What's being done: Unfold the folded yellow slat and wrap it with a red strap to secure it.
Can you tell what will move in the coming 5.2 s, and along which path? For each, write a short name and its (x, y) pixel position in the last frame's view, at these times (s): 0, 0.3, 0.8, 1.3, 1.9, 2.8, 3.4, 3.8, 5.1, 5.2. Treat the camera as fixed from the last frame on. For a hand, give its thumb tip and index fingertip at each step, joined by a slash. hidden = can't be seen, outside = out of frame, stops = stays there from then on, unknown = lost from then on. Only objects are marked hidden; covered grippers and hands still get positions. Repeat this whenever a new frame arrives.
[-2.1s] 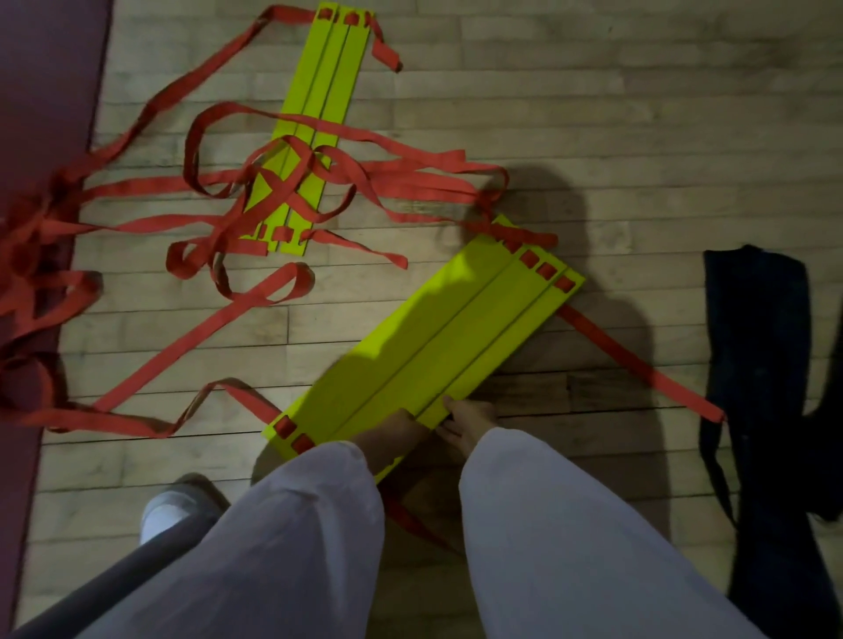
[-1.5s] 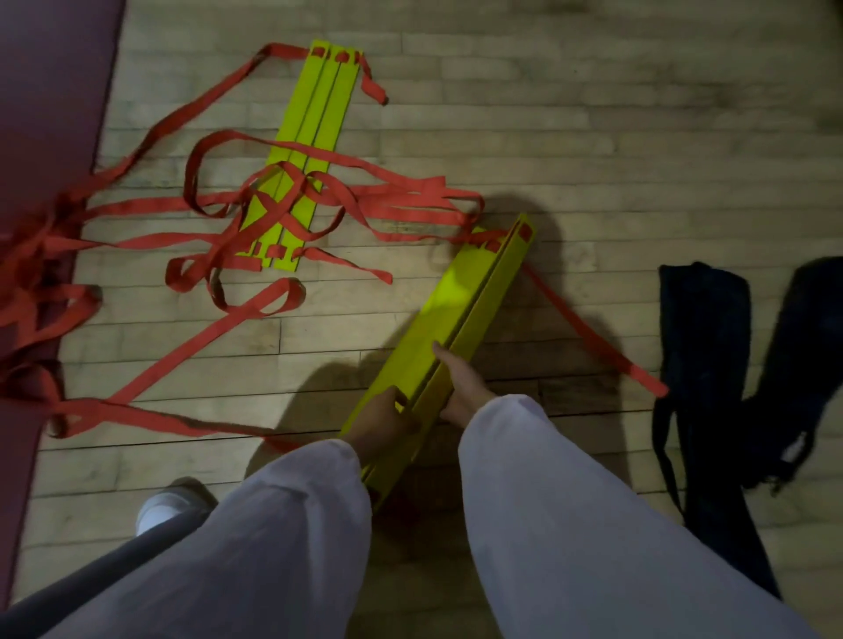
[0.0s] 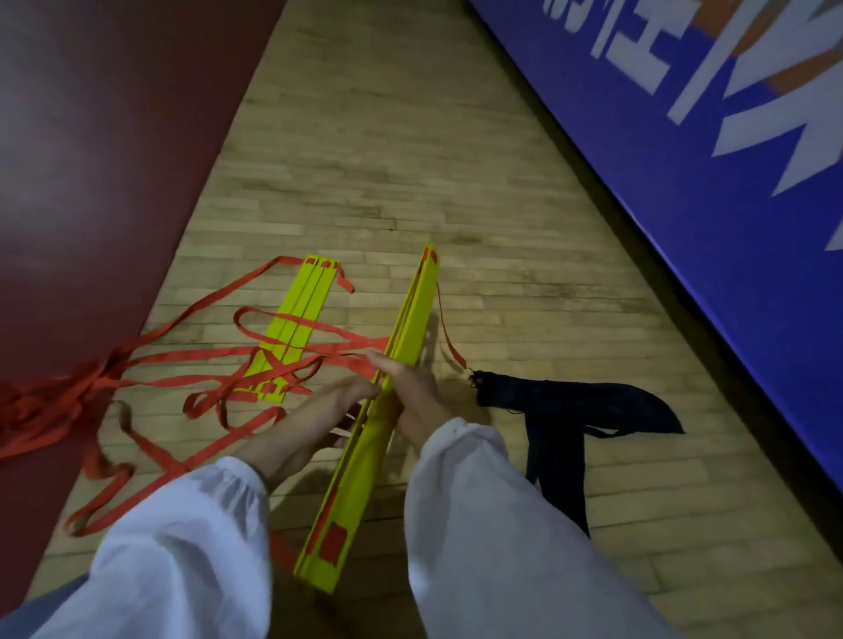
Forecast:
folded yellow slat bundle: (386, 389) (384, 390) (375, 398) (373, 395) (378, 425) (377, 419) (383, 377) (404, 384) (400, 375) (400, 376)
black drawstring bag: (580, 402) (580, 402) (580, 402) (580, 402) (549, 392) (566, 396) (587, 405) stops
left hand: (389, 387)/(394, 402) (387, 425)/(387, 418) (386, 404)/(392, 398) (378, 392)/(376, 385) (373, 432)/(376, 424) (373, 425)/(374, 419) (385, 384)/(392, 376) (422, 393)/(414, 392) (382, 362)/(374, 345) (385, 362)/(374, 344)
right hand: (357, 355)/(372, 367) (402, 362)/(382, 381) (391, 371)/(391, 417) (430, 394)/(431, 399) (466, 400)/(461, 394) (466, 426)/(487, 417) (403, 334)/(397, 349) (383, 368)/(387, 386) (407, 361)/(423, 360) (410, 364)/(424, 358)

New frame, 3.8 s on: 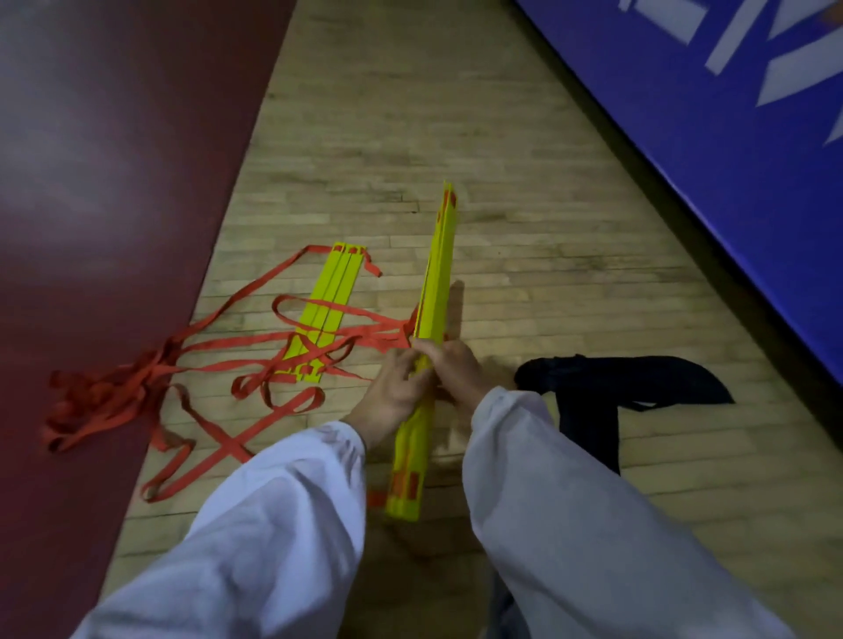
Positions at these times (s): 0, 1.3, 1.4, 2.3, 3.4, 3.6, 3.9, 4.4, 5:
folded yellow slat bundle: (427, 353) (424, 347) (424, 347) (431, 350) (434, 347) (437, 345) (461, 336) (492, 335) (449, 330)
long red strap: (379, 335) (379, 335) (379, 335) (379, 335) (379, 335) (379, 335) (403, 457) (413, 433) (390, 323)
left hand: (443, 359)/(437, 361) (406, 334)/(398, 318) (408, 333)/(397, 317) (419, 339)/(428, 335) (430, 350)/(434, 349) (431, 339)/(432, 332) (429, 406)/(439, 395) (408, 421)/(429, 414) (455, 355)/(456, 363)
right hand: (406, 339)/(411, 357) (430, 333)/(446, 333) (433, 336)/(447, 331) (424, 340)/(421, 342) (409, 303)/(422, 322) (409, 328)/(420, 326) (444, 312)/(439, 327) (488, 298)/(473, 327) (444, 302)/(437, 319)

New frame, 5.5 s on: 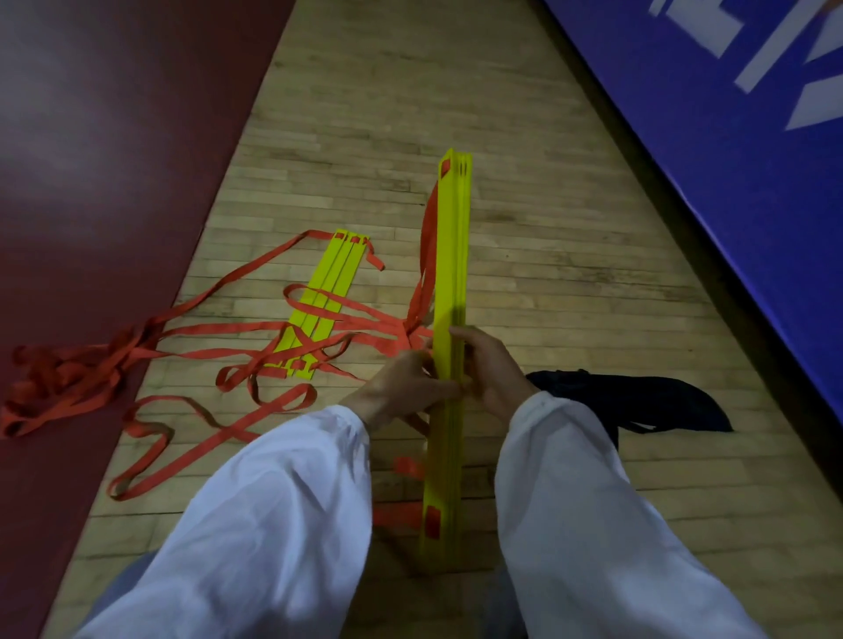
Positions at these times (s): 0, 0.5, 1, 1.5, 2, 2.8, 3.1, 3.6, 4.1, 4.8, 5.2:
folded yellow slat bundle: (448, 353) (471, 341) (419, 336) (451, 336) (582, 265) hidden hidden hidden (708, 307) (827, 316) outside
long red strap: (406, 332) (426, 296) (323, 287) (355, 350) (409, 397) hidden hidden hidden hidden hidden hidden
left hand: (461, 387)/(458, 378) (440, 342)/(433, 336) (320, 265)/(323, 271) (374, 332)/(372, 383) (536, 609)/(482, 568) unknown
right hand: (442, 331)/(429, 339) (446, 332)/(446, 344) (421, 380)/(433, 381) (434, 369)/(449, 379) (526, 239)/(552, 260) unknown

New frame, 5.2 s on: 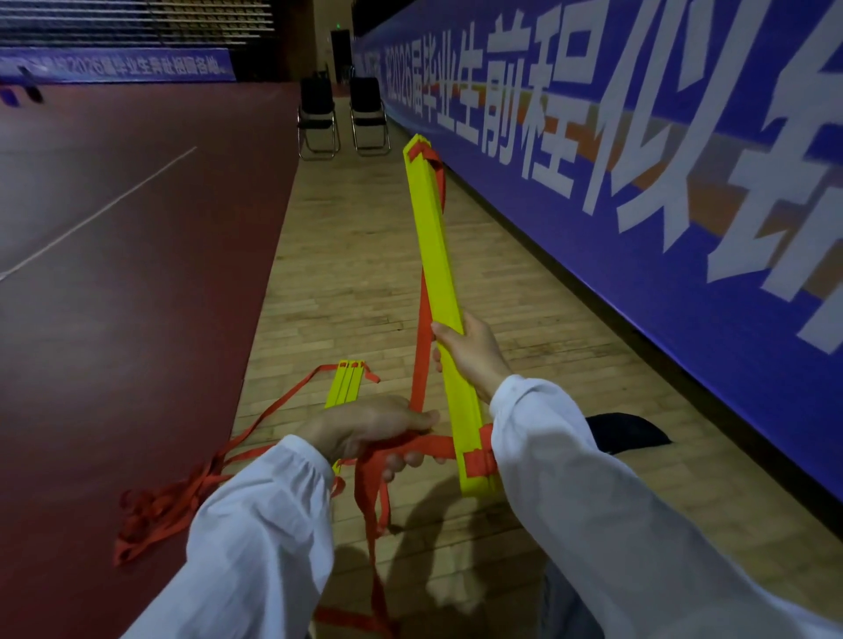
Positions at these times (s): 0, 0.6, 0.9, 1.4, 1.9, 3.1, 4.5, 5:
folded yellow slat bundle: (447, 319) (432, 322) (463, 341) (468, 361) (454, 348) (457, 366) (411, 376) (419, 391)
long red strap: (395, 453) (397, 471) (408, 475) (414, 462) (406, 461) (423, 472) (378, 457) (382, 453)
left hand: (445, 414)/(442, 461) (468, 435)/(447, 446) (463, 449)/(429, 465) (457, 436)/(434, 467) (454, 422)/(437, 464) (484, 454)/(462, 478) (417, 425)/(391, 448) unknown
right hand: (435, 322)/(432, 320) (428, 318)/(431, 306) (448, 295)/(415, 306) (437, 325)/(424, 321) (423, 338)/(419, 323) (440, 313)/(421, 322) (410, 337)/(396, 364) (400, 373)/(405, 384)

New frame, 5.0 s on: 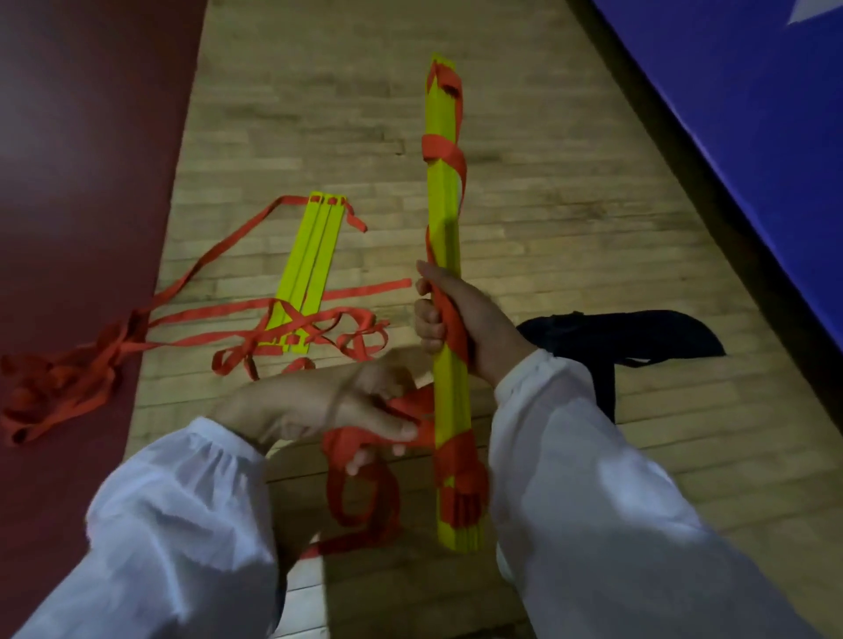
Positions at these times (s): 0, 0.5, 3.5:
folded yellow slat bundle: (448, 310) (411, 287) (429, 293)
long red strap: (367, 466) (371, 409) (391, 394)
right hand: (412, 267)/(420, 291) (374, 262)/(390, 283) (399, 249)/(402, 277)

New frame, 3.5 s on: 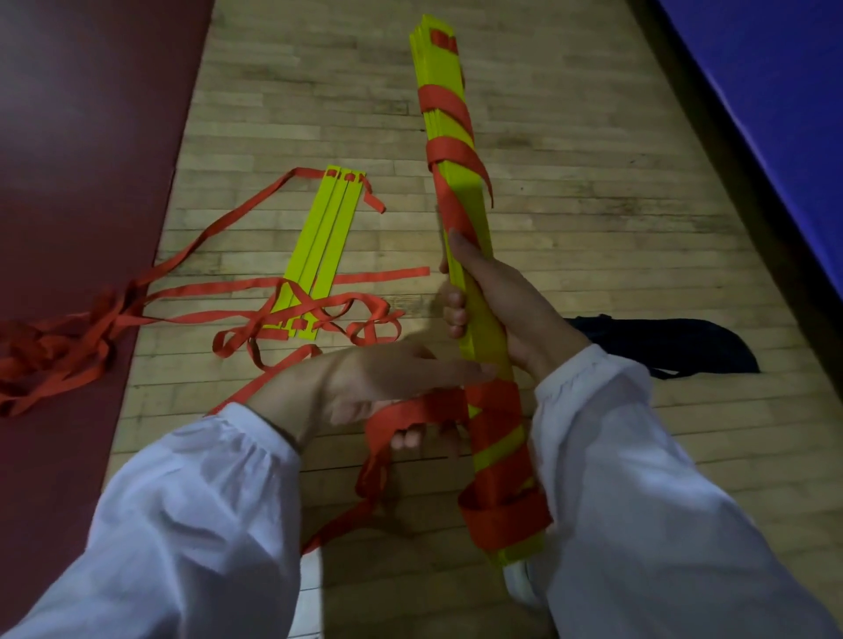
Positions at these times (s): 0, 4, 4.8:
left hand: (491, 381)/(468, 417) (493, 406)/(464, 422) (495, 384)/(467, 408)
right hand: (442, 233)/(442, 268) (438, 226)/(421, 278) (489, 198)/(432, 262)

